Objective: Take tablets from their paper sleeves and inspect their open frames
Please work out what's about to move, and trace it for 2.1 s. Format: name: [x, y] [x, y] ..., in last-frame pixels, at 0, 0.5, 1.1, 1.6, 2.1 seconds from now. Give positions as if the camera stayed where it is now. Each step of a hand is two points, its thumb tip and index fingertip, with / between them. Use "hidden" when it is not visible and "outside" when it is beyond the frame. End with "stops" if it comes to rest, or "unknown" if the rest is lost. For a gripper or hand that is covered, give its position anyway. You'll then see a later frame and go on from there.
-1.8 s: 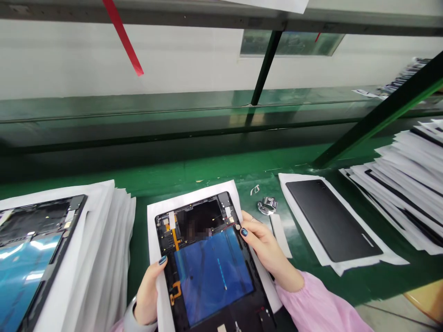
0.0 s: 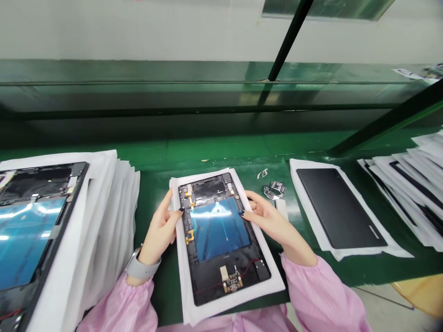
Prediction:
left hand: [185, 208]/[173, 187] [182, 209]/[175, 187] [183, 210]/[175, 191] [177, 214]/[174, 199] [169, 263]/[171, 244]
right hand: [239, 213]/[234, 197] [257, 195]/[258, 181] [275, 182]/[273, 178] [282, 191]/[276, 185] [249, 221]/[244, 227]

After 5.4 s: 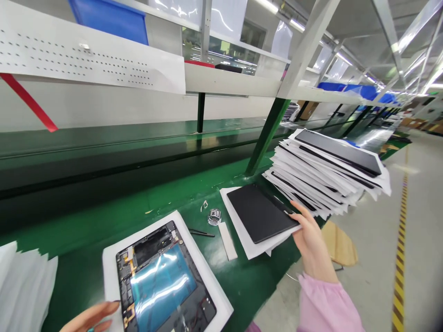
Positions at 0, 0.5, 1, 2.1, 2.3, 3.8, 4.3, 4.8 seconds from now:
black tablet frame with blue film inside: [260, 212] [217, 235] [145, 273] [160, 283] [165, 279] [153, 266] [155, 263] [153, 278]
white paper sleeve: [256, 221] [152, 257] [139, 288] [153, 289] [158, 286] [157, 281] [157, 281] [127, 289]
right hand: [288, 212]/[288, 202] outside [194, 241]/[180, 233] [173, 255]/[173, 266] [173, 251]/[171, 259] [175, 246]/[173, 241] [177, 244]/[174, 238] [168, 265]/[159, 252]

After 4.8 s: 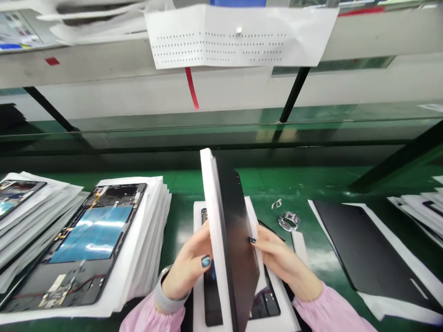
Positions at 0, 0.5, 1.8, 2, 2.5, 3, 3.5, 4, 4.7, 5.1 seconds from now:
black tablet frame with blue film inside: [237, 244] [247, 246] [219, 242] [224, 259] [225, 266] [224, 265] [218, 261] [215, 233] [252, 204] [216, 234]
white paper sleeve: [218, 240] [225, 239] [220, 238] [228, 256] [228, 264] [228, 263] [220, 260] [214, 241] [220, 246] [211, 243]
left hand: [209, 257]/[225, 230] [217, 273]/[239, 232] [197, 240]/[191, 229] [203, 243]/[198, 231] [204, 257]/[198, 238] [205, 254]/[199, 238] [205, 233]/[203, 226] [186, 221]/[193, 215] [193, 218]/[204, 213] [191, 217]/[205, 220]
right hand: [250, 242]/[240, 227] [255, 246]/[241, 228] [260, 266]/[249, 243] [279, 265]/[261, 256] [276, 255]/[254, 231] [273, 252]/[253, 230] [262, 226]/[264, 223] [252, 236]/[257, 241] [272, 236]/[270, 221] [241, 255]/[226, 260]

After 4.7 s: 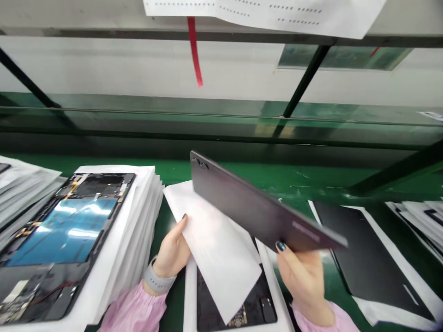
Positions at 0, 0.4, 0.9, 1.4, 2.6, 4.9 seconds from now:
black tablet frame with blue film inside: [256, 205] [214, 236] [210, 230] [208, 229] [233, 236] [235, 226]
white paper sleeve: [216, 247] [207, 245] [205, 240] [203, 236] [241, 246] [239, 235]
left hand: [188, 215]/[201, 210] [186, 216]/[202, 218] [188, 226]/[191, 227] [186, 226]/[192, 225] unknown
right hand: [277, 242]/[277, 226] [240, 260]/[223, 265] [249, 262]/[233, 268] [246, 268]/[231, 266] [258, 237]/[249, 222] [256, 227]/[251, 221]

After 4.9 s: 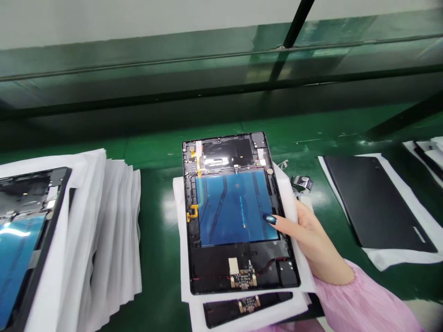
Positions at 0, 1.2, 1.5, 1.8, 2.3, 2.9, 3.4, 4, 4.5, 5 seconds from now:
black tablet frame with blue film inside: [235, 212] [242, 213] [242, 214] [244, 225] [242, 254] [222, 260] [222, 250] [221, 251] [224, 249] [228, 254]
white paper sleeve: [242, 223] [248, 223] [248, 224] [252, 239] [249, 269] [221, 256] [222, 246] [222, 246] [226, 245] [229, 249]
right hand: [266, 213]/[256, 201] [270, 210]/[259, 196] [272, 211]/[259, 198] [279, 225]/[258, 204] [283, 254]/[259, 220] [259, 254]/[243, 224] [256, 244]/[244, 218] [254, 240]/[247, 224] [259, 245]/[252, 226] [271, 255]/[254, 231]

